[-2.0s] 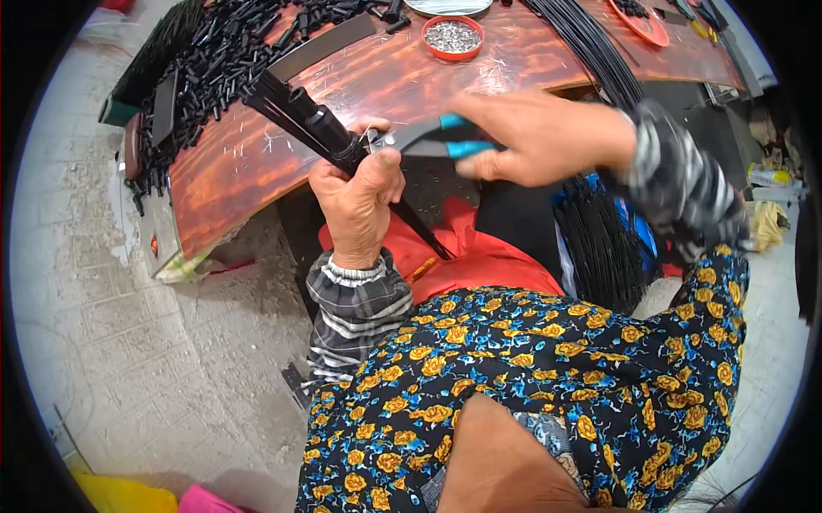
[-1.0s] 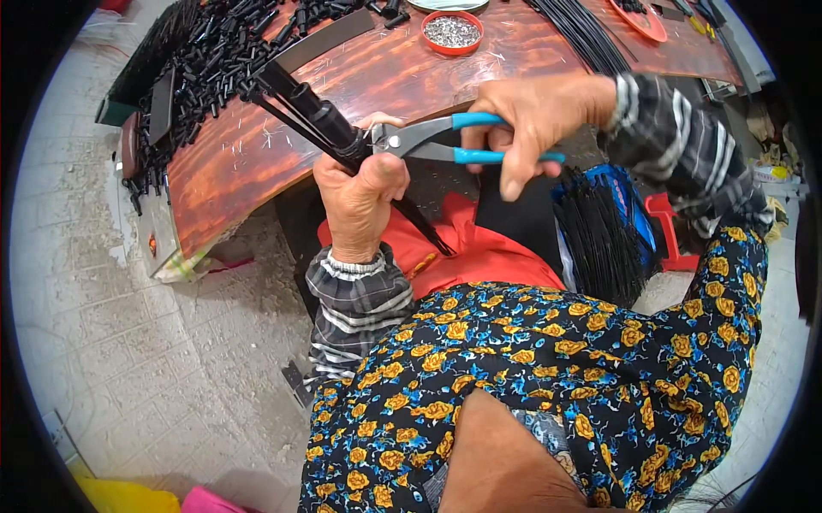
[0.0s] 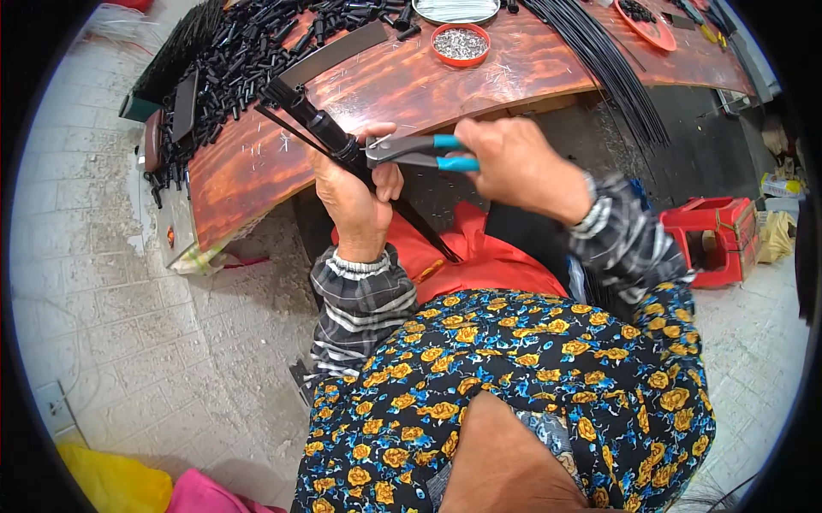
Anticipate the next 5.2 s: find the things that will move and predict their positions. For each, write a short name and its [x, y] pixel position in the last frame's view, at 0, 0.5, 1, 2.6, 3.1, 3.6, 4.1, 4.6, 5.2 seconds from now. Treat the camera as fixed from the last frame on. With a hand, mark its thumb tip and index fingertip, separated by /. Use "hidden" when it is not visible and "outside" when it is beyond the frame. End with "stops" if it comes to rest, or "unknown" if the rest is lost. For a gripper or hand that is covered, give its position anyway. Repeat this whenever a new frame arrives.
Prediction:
blue-handled end-cutting pliers: [432, 151] [443, 127] [424, 144] [406, 129] [413, 122] [434, 138] [436, 147] [426, 127] [443, 130]
black umbrella rib bundle: [367, 176] [374, 173] [364, 174] [351, 180] [352, 179] [359, 177] [356, 175] [353, 179] [363, 172]
left hand: [294, 138]/[395, 128] [307, 132]/[402, 121] [291, 134]/[382, 109] [276, 164]/[354, 114] [284, 161]/[367, 117] [376, 160]/[376, 122] [379, 165]/[382, 132] [374, 164]/[380, 124] [387, 167]/[390, 119]
right hand: [466, 159]/[473, 144] [496, 126]/[493, 111] [472, 145]/[478, 138] [461, 127]/[407, 84] [456, 115]/[422, 88] [482, 157]/[438, 131] [474, 174]/[457, 147] [467, 144]/[445, 106] [481, 157]/[460, 124]

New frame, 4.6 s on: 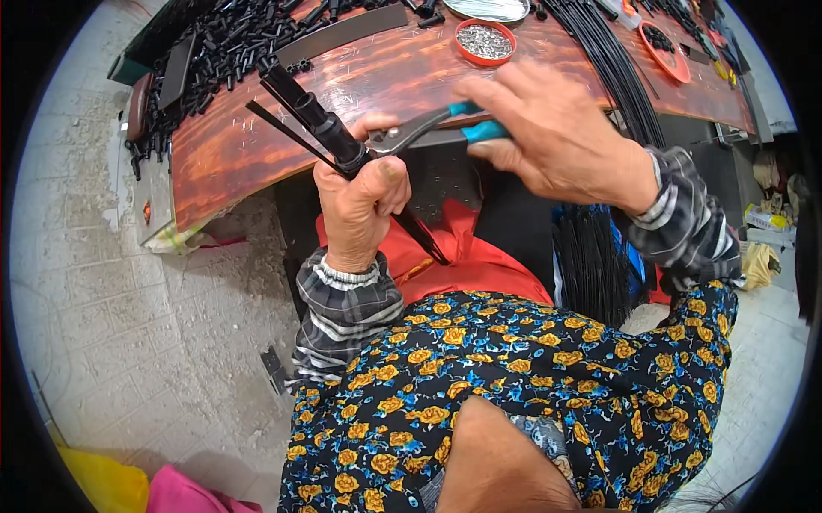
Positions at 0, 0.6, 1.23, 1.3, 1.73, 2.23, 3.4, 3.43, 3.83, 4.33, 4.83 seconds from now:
blue-handled end-cutting pliers: [450, 124] [465, 130] [453, 139] [452, 138] [448, 127] [459, 128] [447, 130] [444, 130] [444, 120] [431, 139] [486, 19]
black umbrella rib bundle: [363, 172] [377, 165] [378, 168] [378, 168] [372, 163] [376, 164] [374, 163] [370, 163] [374, 160] [369, 166] [374, 154]
left hand: [394, 160]/[398, 113] [408, 165]/[411, 110] [305, 121]/[416, 108] [307, 118]/[415, 108] [304, 113]/[409, 99] [302, 115]/[407, 93] [306, 118]/[402, 96] [303, 117]/[402, 98] [303, 114]/[401, 96] [300, 118]/[395, 97] [300, 116]/[400, 90]
right hand: [490, 149]/[473, 106] [500, 164]/[483, 127] [496, 178]/[475, 155] [489, 169]/[465, 134] [481, 141]/[450, 84] [485, 153]/[457, 100] [487, 161]/[465, 120] [484, 159]/[460, 112] [483, 136]/[451, 79] [440, 154]/[453, 143] [500, 53]/[503, 38]

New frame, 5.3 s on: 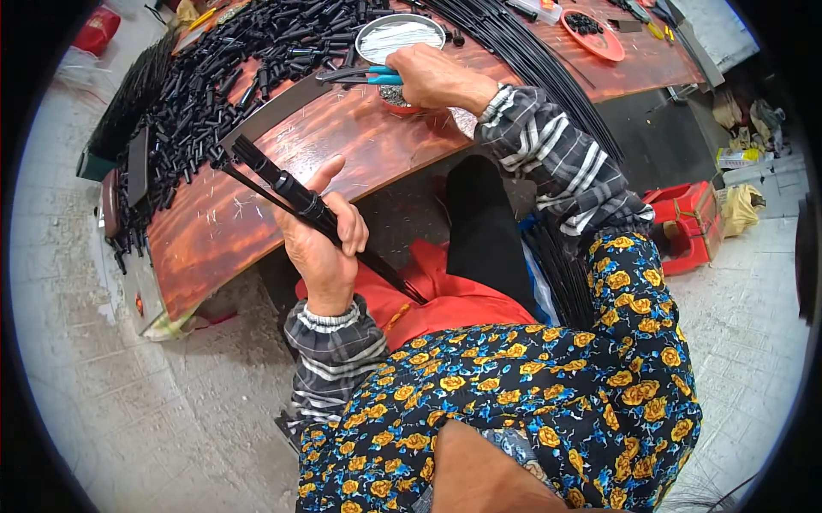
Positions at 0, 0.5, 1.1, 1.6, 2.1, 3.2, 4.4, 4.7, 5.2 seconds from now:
blue-handled end-cutting pliers: [367, 76] [402, 36] [449, 45] [367, 110] [357, 119] [382, 151] [377, 191] [378, 198] [377, 188]
black umbrella rib bundle: [327, 224] [331, 216] [340, 228] [335, 233] hidden [324, 242] [321, 241] [318, 245] [319, 247]
small silver metal sleeve: hidden hidden [398, 109] [329, 193] [327, 200] hidden hidden hidden hidden
left hand: [261, 198]/[343, 158] [263, 190]/[348, 156] [276, 219]/[336, 153] [252, 211]/[339, 152] unknown
right hand: [406, 82]/[405, 76] [412, 77]/[407, 67] [408, 109]/[402, 93] [345, 191]/[336, 174] [340, 193]/[330, 177] [377, 193]/[381, 178] [414, 179]/[410, 159] [412, 193]/[407, 167] [410, 176]/[423, 152]

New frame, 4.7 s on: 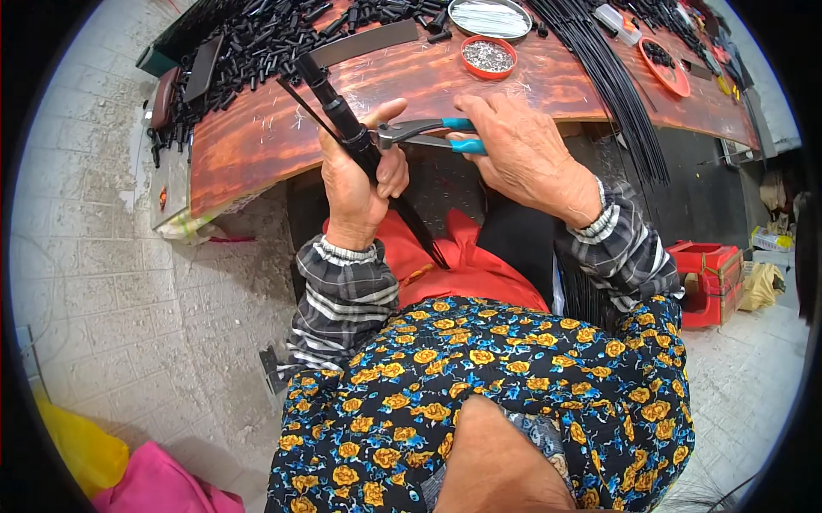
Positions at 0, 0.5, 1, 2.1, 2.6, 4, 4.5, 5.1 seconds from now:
blue-handled end-cutting pliers: [443, 133] [446, 122] [420, 115] [431, 96] stops
black umbrella rib bundle: [371, 164] [372, 166] [356, 166] [313, 203] [475, 172] [393, 138] [403, 135] [395, 148]
left hand: [309, 120]/[405, 105] [309, 120]/[407, 105] [292, 116]/[378, 93] [106, 255]/[119, 216] [389, 202]/[424, 221] [318, 42]/[359, 50] [333, 34]/[364, 47] [314, 39]/[341, 39]
right hand: [472, 145]/[473, 119] [475, 126]/[492, 108] [447, 119]/[472, 106] [437, 277]/[424, 264] [435, 192]/[432, 185] [372, 46]/[369, 43] [385, 17]/[369, 15] [345, 73]/[357, 61]

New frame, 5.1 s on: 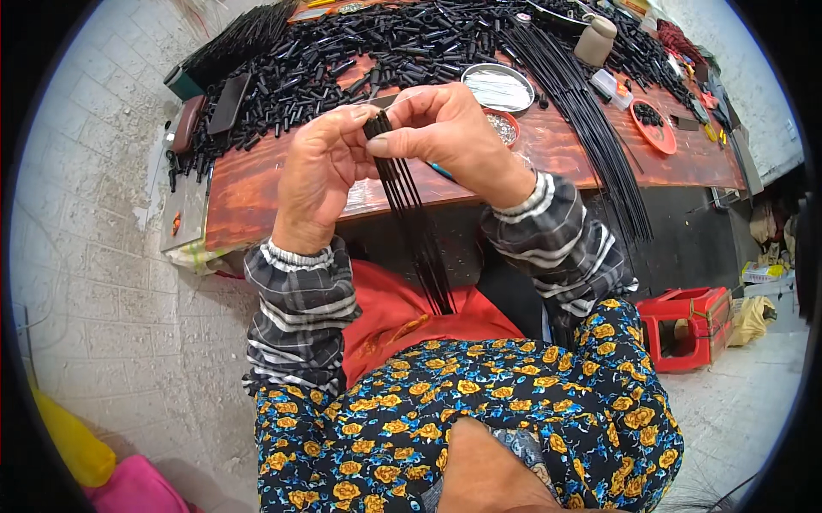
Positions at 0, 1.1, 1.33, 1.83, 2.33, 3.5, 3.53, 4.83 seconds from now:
black umbrella rib bundle: [414, 218] [415, 210] [418, 200] [411, 186] [415, 190] [406, 218] [406, 218] [415, 219]
black plastic notched cap: [333, 135] [333, 135] [333, 135] [333, 135] [330, 133] [358, 106] [359, 107] [383, 112]
left hand: [352, 110]/[375, 113] [357, 116]/[358, 110] [356, 119]/[367, 108] [327, 147]/[324, 133] [330, 141]/[325, 133] [329, 104]/[340, 97] [329, 105]/[340, 98] [355, 118]/[366, 98]
right hand: [376, 146]/[386, 137] [374, 135]/[385, 144] [386, 117]/[375, 114] [389, 107]/[388, 117] [389, 111]/[391, 122] [355, 145]/[362, 146] [355, 144]/[363, 147] [382, 124]/[375, 142]

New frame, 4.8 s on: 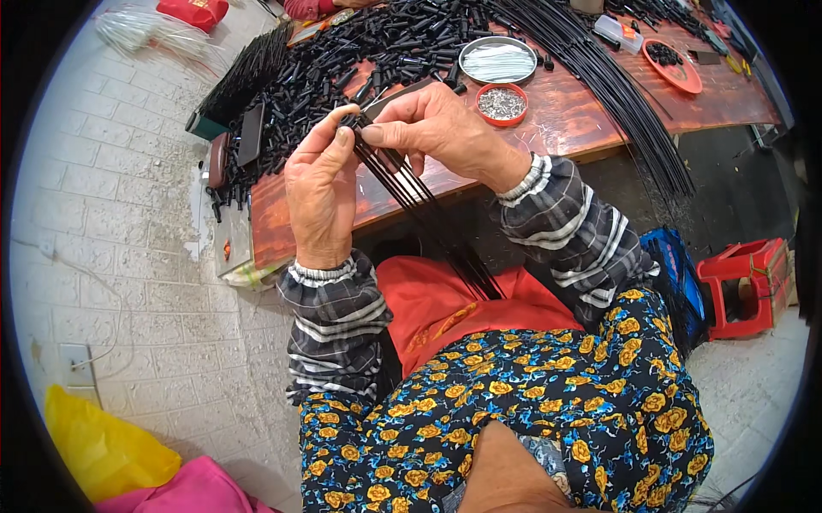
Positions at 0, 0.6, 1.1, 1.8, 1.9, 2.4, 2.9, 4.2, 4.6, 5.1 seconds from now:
blue-handled end-cutting pliers: [455, 152] [455, 152] [455, 152] [455, 152] [455, 152] [455, 152] [455, 152] [455, 152] [456, 142] [461, 178]
black umbrella rib bundle: [424, 212] [416, 225] [415, 227] [435, 213] [434, 211] [431, 212] [408, 177] [420, 246] [386, 251] [383, 268]
black plastic notched cap: [349, 124] [345, 151] [345, 156] [378, 119] [383, 114] [382, 118] [330, 101] [392, 196] [343, 225] [335, 239]
left hand: [344, 130]/[353, 107] [324, 170]/[353, 127] [341, 189]/[370, 142] [369, 131]/[371, 124] [373, 127]/[377, 125] [389, 131]/[393, 94] [366, 122]/[349, 92] [371, 197]/[404, 196] [321, 235]/[366, 218] [308, 242]/[358, 230]
right hand: [366, 130]/[370, 146] [357, 168]/[390, 177] [363, 183]/[393, 189] [385, 134]/[405, 151] [390, 135]/[404, 148] [397, 134]/[396, 170] [409, 202]/[407, 190] [416, 196]/[410, 183] [476, 182]/[463, 131] [477, 193]/[471, 175]

